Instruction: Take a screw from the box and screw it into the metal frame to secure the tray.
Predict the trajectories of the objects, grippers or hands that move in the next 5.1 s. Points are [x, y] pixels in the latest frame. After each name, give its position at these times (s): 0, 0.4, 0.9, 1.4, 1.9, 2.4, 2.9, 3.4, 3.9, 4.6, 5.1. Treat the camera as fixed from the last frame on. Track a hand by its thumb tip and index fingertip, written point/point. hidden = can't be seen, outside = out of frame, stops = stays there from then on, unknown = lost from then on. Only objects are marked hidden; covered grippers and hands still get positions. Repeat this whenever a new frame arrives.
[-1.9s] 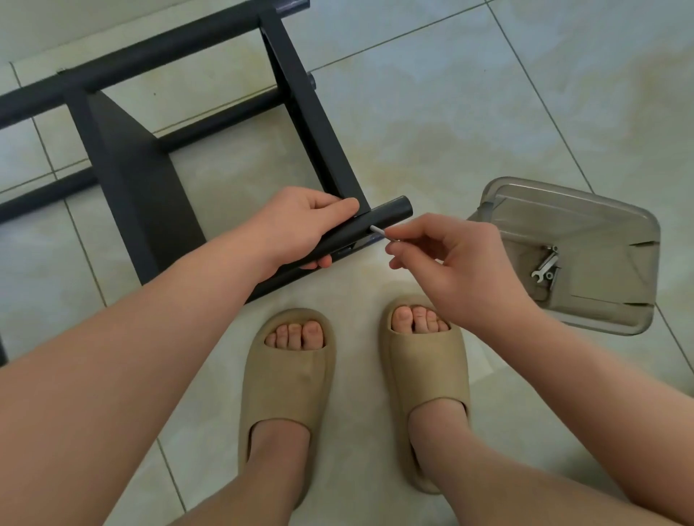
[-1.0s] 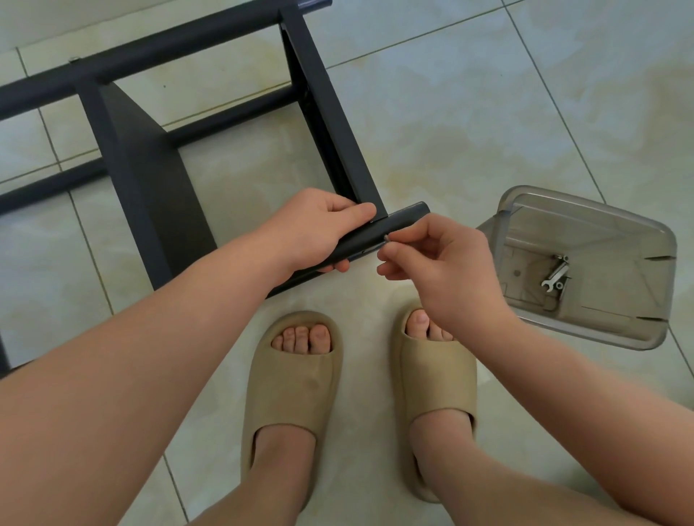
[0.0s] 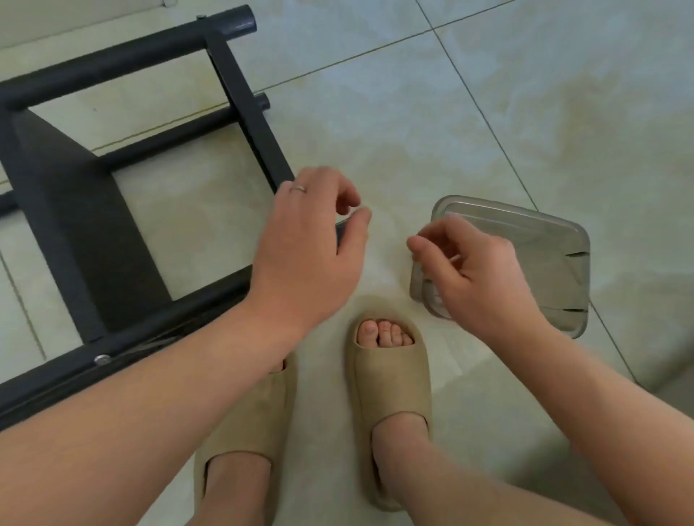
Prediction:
small silver nut: [500, 285] [500, 285] [487, 266] [466, 236] [431, 182] hidden hidden hidden hidden hidden hidden
left hand: [362, 206]/[353, 203] [451, 312]/[446, 296] [443, 304]/[433, 304] [452, 310]/[454, 298] [357, 165]/[413, 211] [235, 176]/[261, 165] [286, 213]/[309, 214] [278, 230]/[294, 239] [293, 236]/[294, 247] [295, 252]/[304, 250] [296, 250]/[306, 250]
right hand: [415, 238]/[417, 249] [517, 264]/[506, 252] [510, 287]/[496, 286] [506, 275]/[500, 274] [420, 194]/[428, 181] [313, 243]/[309, 208] [316, 264]/[288, 192] [301, 281]/[239, 152] [295, 275]/[254, 160] [290, 269]/[257, 161] [290, 269]/[257, 161]

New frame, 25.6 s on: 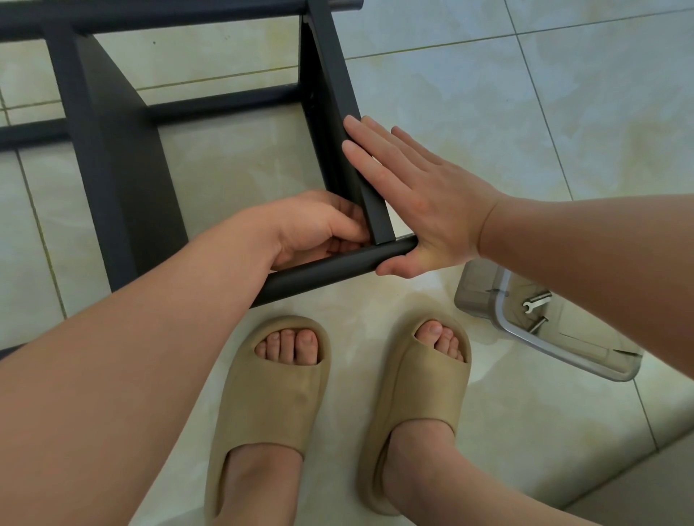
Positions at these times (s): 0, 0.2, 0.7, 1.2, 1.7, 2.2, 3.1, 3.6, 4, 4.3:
left hand: [366, 243]/[372, 241] [365, 243]/[379, 239] [367, 244]/[376, 240] [366, 244]/[377, 244] [366, 243]/[382, 242] [367, 244]/[378, 235] [370, 242]/[378, 241] [368, 243]/[379, 237] [350, 240]/[362, 242] [336, 256]/[289, 302]

